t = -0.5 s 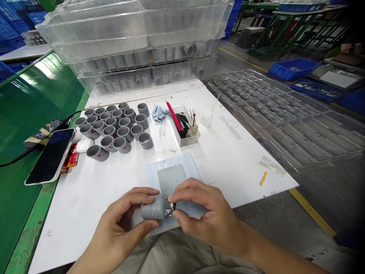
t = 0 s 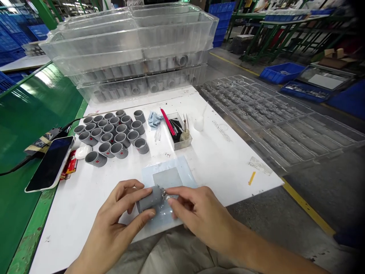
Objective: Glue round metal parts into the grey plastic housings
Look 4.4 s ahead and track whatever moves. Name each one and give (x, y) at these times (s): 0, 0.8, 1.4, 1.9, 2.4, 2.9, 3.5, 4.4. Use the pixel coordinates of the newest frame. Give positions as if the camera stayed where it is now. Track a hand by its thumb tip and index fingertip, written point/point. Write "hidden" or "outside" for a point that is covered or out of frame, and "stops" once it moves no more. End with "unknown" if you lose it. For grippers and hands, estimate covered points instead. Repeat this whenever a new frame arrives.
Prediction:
grey plastic housing: (149, 199) (158, 193) (158, 191) (158, 190) (163, 196) stops
round metal part: (163, 198) (159, 194) (158, 192) (159, 191) (163, 195) (165, 197) stops
thin metal applicator tool: (185, 126) (185, 128) (164, 179) (171, 169) (188, 126) (203, 147) (171, 182) (193, 120)
left hand: (149, 207)/(153, 192) (161, 198)/(152, 173) (161, 198)/(151, 173) (160, 197)/(151, 173) (163, 201)/(157, 178) (163, 204)/(160, 180) stops
right hand: (169, 200)/(162, 193) (186, 124)/(186, 126) (167, 181)/(163, 180) (177, 166)/(172, 162) (190, 124)/(191, 126) (201, 157)/(198, 151) (173, 182)/(172, 184) (196, 116)/(197, 119)

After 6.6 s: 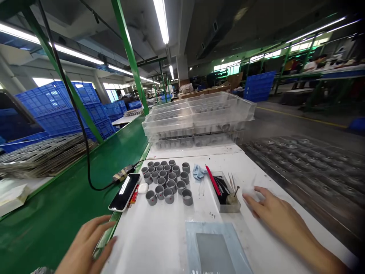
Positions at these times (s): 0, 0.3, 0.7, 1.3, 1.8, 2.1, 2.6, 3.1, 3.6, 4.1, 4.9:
grey plastic housing: (169, 196) (169, 196) (187, 238) (180, 244) (185, 252) (185, 252) (185, 252) (184, 251) (184, 252) (184, 252) (183, 246)
white glue squeeze bottle: (249, 196) (249, 196) (271, 183) (253, 210) (213, 226) (211, 227) (211, 226) (211, 223) (211, 221) (212, 219) (219, 220)
left hand: (110, 236)/(115, 224) (165, 204)/(169, 199) (180, 227)/(179, 227) (184, 247)/(181, 232) (188, 256)/(186, 238) (189, 257)/(186, 239) (189, 257)/(186, 239) (188, 251)/(185, 238) (188, 252)/(186, 239) (189, 252)/(187, 239) (187, 251)/(185, 235)
right hand: (246, 194)/(251, 191) (246, 194)/(251, 192) (262, 184)/(264, 185) (229, 206)/(228, 200) (203, 223)/(204, 240) (202, 222)/(202, 240) (201, 220)/(205, 242) (202, 215)/(200, 235) (202, 212)/(200, 229) (204, 211)/(205, 231) (212, 211)/(209, 232)

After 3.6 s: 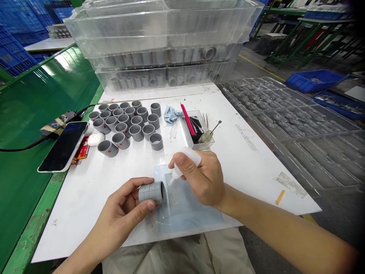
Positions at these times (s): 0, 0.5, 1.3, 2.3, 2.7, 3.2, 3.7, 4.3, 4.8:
white glue squeeze bottle: (186, 162) (188, 160) (202, 160) (201, 161) (206, 166) (200, 175) (197, 173) (195, 174) (196, 172)
left hand: (155, 196)/(154, 182) (156, 196)/(155, 182) (154, 195)/(153, 179) (155, 196)/(151, 176) (140, 182)/(152, 187) (143, 180)/(149, 194) (142, 180)/(149, 194) (142, 181)/(149, 191) (141, 183)/(148, 181)
right hand: (176, 154)/(171, 173) (179, 152)/(177, 174) (194, 152)/(183, 175) (195, 154)/(180, 172) (203, 166)/(181, 176) (189, 179)/(175, 178) (187, 177)/(173, 179) (183, 178)/(172, 182) (187, 172)/(177, 187)

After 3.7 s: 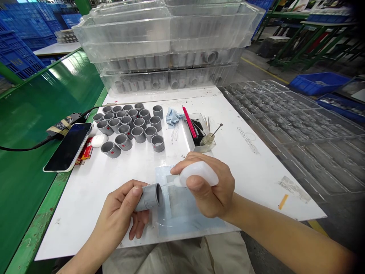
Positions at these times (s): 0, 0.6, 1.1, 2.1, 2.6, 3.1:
grey plastic housing: (148, 197) (148, 196) (148, 193) (148, 190) stops
white glue squeeze bottle: (197, 175) (196, 176) (197, 174) (192, 167) (194, 164) (189, 165)
left hand: (143, 181)/(150, 196) (143, 182)/(150, 192) (143, 184)/(149, 182) (145, 188)/(147, 179) (152, 196)/(147, 187) (152, 197)/(147, 190)
right hand: (188, 179)/(175, 180) (183, 179)/(173, 183) (187, 174)/(178, 189) (180, 162)/(175, 178) (186, 158)/(176, 174) (178, 158)/(195, 186)

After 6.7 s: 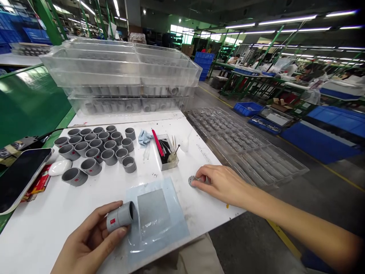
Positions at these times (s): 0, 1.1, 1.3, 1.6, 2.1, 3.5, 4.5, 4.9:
thin metal applicator tool: (177, 151) (177, 151) (177, 151) (177, 151) (177, 151) (177, 151) (154, 188) (138, 197)
grey plastic housing: (121, 216) (116, 219) (118, 216) (118, 216) (118, 217) (128, 212) (135, 207) (134, 206)
round metal part: (193, 181) (135, 209) (135, 211) (134, 211) (133, 213) (130, 213) (136, 209) (134, 208)
left hand: (128, 221)/(121, 203) (121, 226)/(114, 216) (123, 227)/(115, 216) (120, 224)/(115, 219) (122, 225)/(115, 221) (136, 214)/(132, 180) (142, 214)/(133, 185) (142, 211)/(131, 185)
right hand: (194, 181)/(199, 180) (146, 212)/(140, 205) (145, 212)/(139, 205) (144, 213)/(138, 206) (143, 214)/(136, 208) (149, 216)/(139, 224) (160, 187)/(158, 186) (142, 198)/(138, 198)

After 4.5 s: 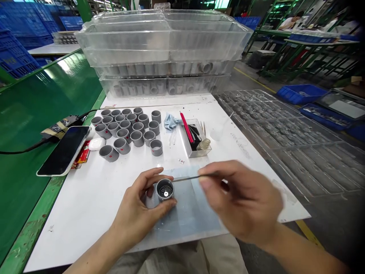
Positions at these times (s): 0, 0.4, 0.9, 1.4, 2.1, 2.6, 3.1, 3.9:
thin metal applicator tool: (197, 177) (173, 183) (230, 137) (210, 137) (185, 194) (195, 189) (230, 129) (211, 134)
grey plastic housing: (165, 190) (164, 190) (167, 193) (172, 199) (174, 202) (174, 202) (175, 203) (157, 180)
round metal part: (165, 193) (165, 192) (167, 194) (171, 198) (174, 202) (176, 203) (176, 204) (174, 183)
left hand: (171, 199)/(162, 169) (172, 196)/(161, 169) (172, 200)/(165, 174) (172, 204)/(172, 185) (171, 207)/(179, 190) (173, 207)/(180, 191) (173, 205)/(179, 190) (157, 183)/(149, 162)
right hand: (201, 177)/(200, 175) (176, 184)/(172, 183) (233, 139)/(233, 137) (214, 137)/(213, 139) (189, 195)/(187, 197) (202, 187)/(200, 192) (238, 126)/(238, 127) (228, 140)/(232, 142)

